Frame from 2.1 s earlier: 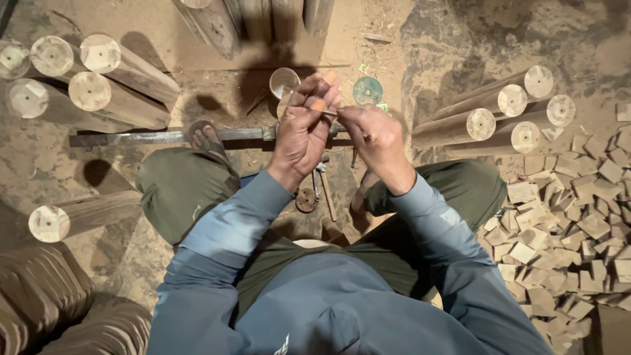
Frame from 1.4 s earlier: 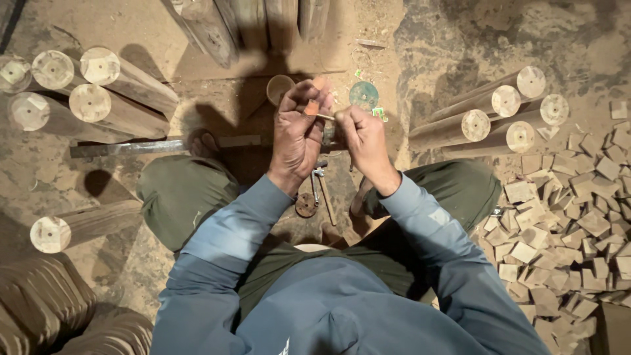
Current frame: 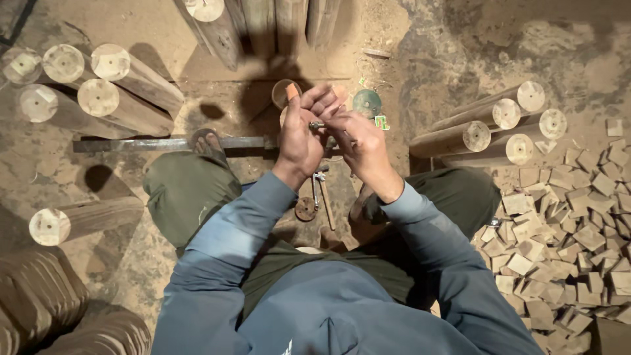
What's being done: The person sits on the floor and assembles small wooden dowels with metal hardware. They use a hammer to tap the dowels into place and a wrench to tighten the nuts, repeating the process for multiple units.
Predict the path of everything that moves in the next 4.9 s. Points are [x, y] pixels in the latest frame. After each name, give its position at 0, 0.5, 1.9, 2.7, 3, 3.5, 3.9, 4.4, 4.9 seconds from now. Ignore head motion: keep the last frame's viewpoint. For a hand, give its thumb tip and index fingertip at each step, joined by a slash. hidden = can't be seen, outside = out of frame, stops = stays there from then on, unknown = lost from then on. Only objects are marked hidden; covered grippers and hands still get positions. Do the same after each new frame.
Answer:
metal hanger bolt with nuts: [317, 125] [316, 129] [330, 126] [331, 127] [343, 118] [354, 124] [355, 127] stops
left hand: [288, 93]/[327, 87] [293, 95]/[325, 88] [325, 109]/[332, 83] [321, 108]/[330, 88] [322, 108]/[334, 88] [343, 130]/[344, 115] [344, 134]/[344, 119] [347, 135]/[349, 121] [350, 138]/[349, 123]
right hand: [329, 132]/[331, 124] [332, 143]/[324, 135] [342, 138]/[338, 128] [340, 129]/[341, 129] [359, 118]/[356, 126] [367, 123]/[366, 122] [370, 129]/[370, 128] [371, 122]/[364, 136] [362, 129]/[356, 135]

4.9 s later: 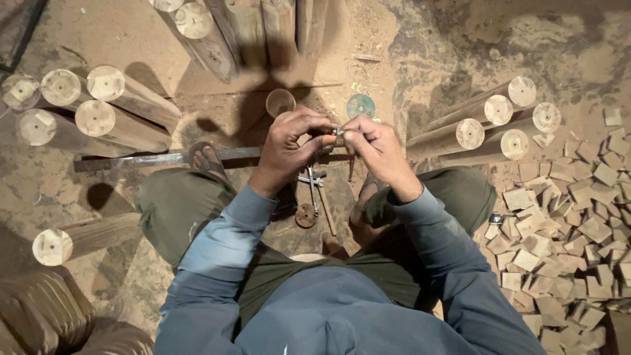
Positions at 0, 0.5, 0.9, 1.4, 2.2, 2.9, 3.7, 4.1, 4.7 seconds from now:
metal hanger bolt with nuts: [339, 132] [336, 128] [340, 121] [339, 121] [333, 131] [343, 139] [348, 113] [289, 100] hidden
left hand: [336, 141]/[334, 127] [339, 142]/[343, 121] [339, 145]/[339, 118] [340, 143]/[337, 114] [332, 134]/[324, 126] [341, 146]/[334, 133] [156, 128]/[146, 124] [148, 138]/[144, 133] [134, 133]/[141, 128]
right hand: [348, 132]/[343, 139] [350, 127]/[332, 125] [355, 120]/[341, 128] [353, 120]/[345, 131] [341, 132]/[333, 132] [346, 136]/[339, 133] [347, 114]/[346, 107] [292, 105]/[289, 97] [277, 110]/[278, 107]

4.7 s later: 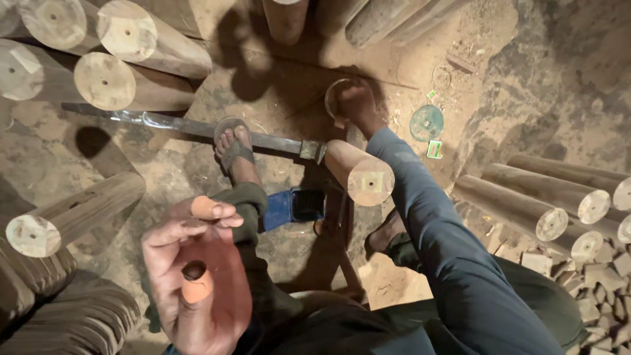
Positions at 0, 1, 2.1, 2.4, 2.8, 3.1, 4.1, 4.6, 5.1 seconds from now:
metal hanger bolt with nuts: hidden [397, 173] [388, 194] [386, 199] [378, 197] [383, 194] [383, 190] stops
wooden-handled hammer: [343, 205] [343, 205] [343, 205] [343, 205] [348, 201] [352, 198] [403, 202] [416, 206] [398, 209]
left hand: [195, 272]/[200, 232] [309, 232]/[308, 219] [373, 175]/[383, 159] [372, 177]/[375, 169] [368, 179]/[365, 170] [373, 173]/[369, 165] [376, 159]/[374, 152] [375, 159]/[370, 153] [376, 160]/[371, 145]
right hand: [337, 98]/[339, 95] [408, 149]/[407, 139] [383, 196]/[382, 180] [423, 180]/[431, 171] [343, 229]/[350, 226] [350, 213]/[358, 211] [414, 280]/[424, 256] [412, 272]/[432, 262] [405, 279]/[416, 267]

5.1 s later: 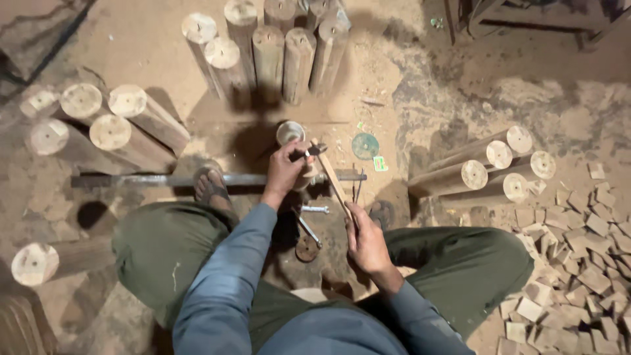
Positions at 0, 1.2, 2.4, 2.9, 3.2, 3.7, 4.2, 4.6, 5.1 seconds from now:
wooden-handled hammer: [334, 182] [347, 190] [333, 185] [352, 181] [348, 186] [325, 175] [348, 172] [335, 178] [346, 224]
left hand: [310, 157]/[303, 147] [319, 177]/[297, 139] [318, 176]/[297, 139] [316, 176]/[296, 141] [318, 174]/[296, 138] [306, 158]/[305, 154] [310, 158]/[305, 151] [311, 159]/[307, 156] [297, 159]/[287, 127]
right hand: [348, 219]/[349, 201] [360, 221]/[357, 208] [346, 217]/[350, 201] [355, 214]/[359, 202] [352, 217]/[357, 202] [336, 201]/[333, 174] [348, 198]/[353, 179] [346, 197]/[343, 176] [349, 234]/[352, 219]

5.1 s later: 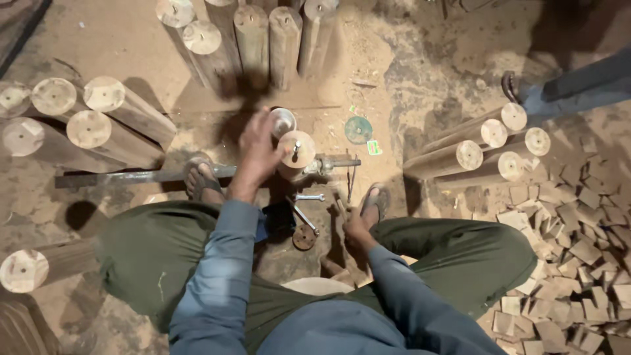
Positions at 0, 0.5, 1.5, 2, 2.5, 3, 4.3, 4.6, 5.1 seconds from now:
metal hanger bolt with nuts: [296, 151] [296, 151] [296, 151] [296, 151] [296, 151] [296, 151] [296, 151] [296, 151] [306, 141]
wooden-handled hammer: [342, 210] [341, 226] stops
short open-end wrench: [310, 197] [310, 197] [326, 197] [336, 197] [304, 170] [298, 166] [298, 165] [299, 165] [305, 165]
long ring wrench: [303, 216] [303, 206] [305, 188] [357, 206] [370, 181] [364, 188] [352, 188] [341, 148] [319, 115]
left hand: [288, 147]/[276, 113] [215, 104]/[207, 96] [246, 137]/[237, 139] [336, 197]/[341, 193] [304, 169]/[294, 146] [302, 163]/[296, 141] [300, 157]/[307, 153] [303, 161]/[308, 149] [306, 160]/[312, 149]
right hand: [345, 220]/[348, 205] [309, 225]/[312, 217] [314, 220]/[316, 214] [338, 206]/[346, 199] [376, 172]/[370, 175] [363, 178]/[357, 180] [353, 177]/[348, 189] [326, 141]/[343, 152] [312, 139]/[332, 135]

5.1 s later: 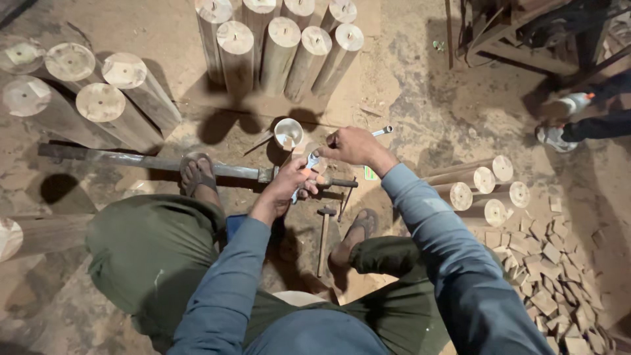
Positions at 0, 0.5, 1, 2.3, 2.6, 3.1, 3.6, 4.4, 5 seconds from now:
metal hanger bolt with nuts: [314, 156] [314, 160] [316, 160] [307, 171] [307, 171] [307, 171] [307, 171] hidden hidden
short open-end wrench: [304, 177] [303, 180] [305, 179] [300, 192] hidden hidden hidden hidden hidden
long ring wrench: [355, 141] [355, 157] [351, 160] [348, 168] [376, 160] [309, 232] [293, 162] [305, 155] [307, 157]
bar clamp's screw handle: [346, 200] [346, 200] [346, 200] [346, 200] [346, 200] [346, 200] [346, 200] [355, 169] [351, 162]
left hand: [309, 173]/[315, 164] [310, 171]/[316, 165] [309, 180]/[313, 168] [305, 186]/[309, 183] [272, 220]/[268, 217] [325, 220]/[326, 226] [303, 154]/[301, 151] [314, 155]/[311, 149] [312, 161]/[311, 151]
right hand: [319, 155]/[337, 154] [324, 160]/[327, 158] [364, 166]/[363, 162] [353, 171]/[357, 167] [374, 185]/[373, 178] [310, 248]/[310, 237] [341, 208]/[347, 209] [349, 164]/[360, 174] [348, 149]/[350, 151]

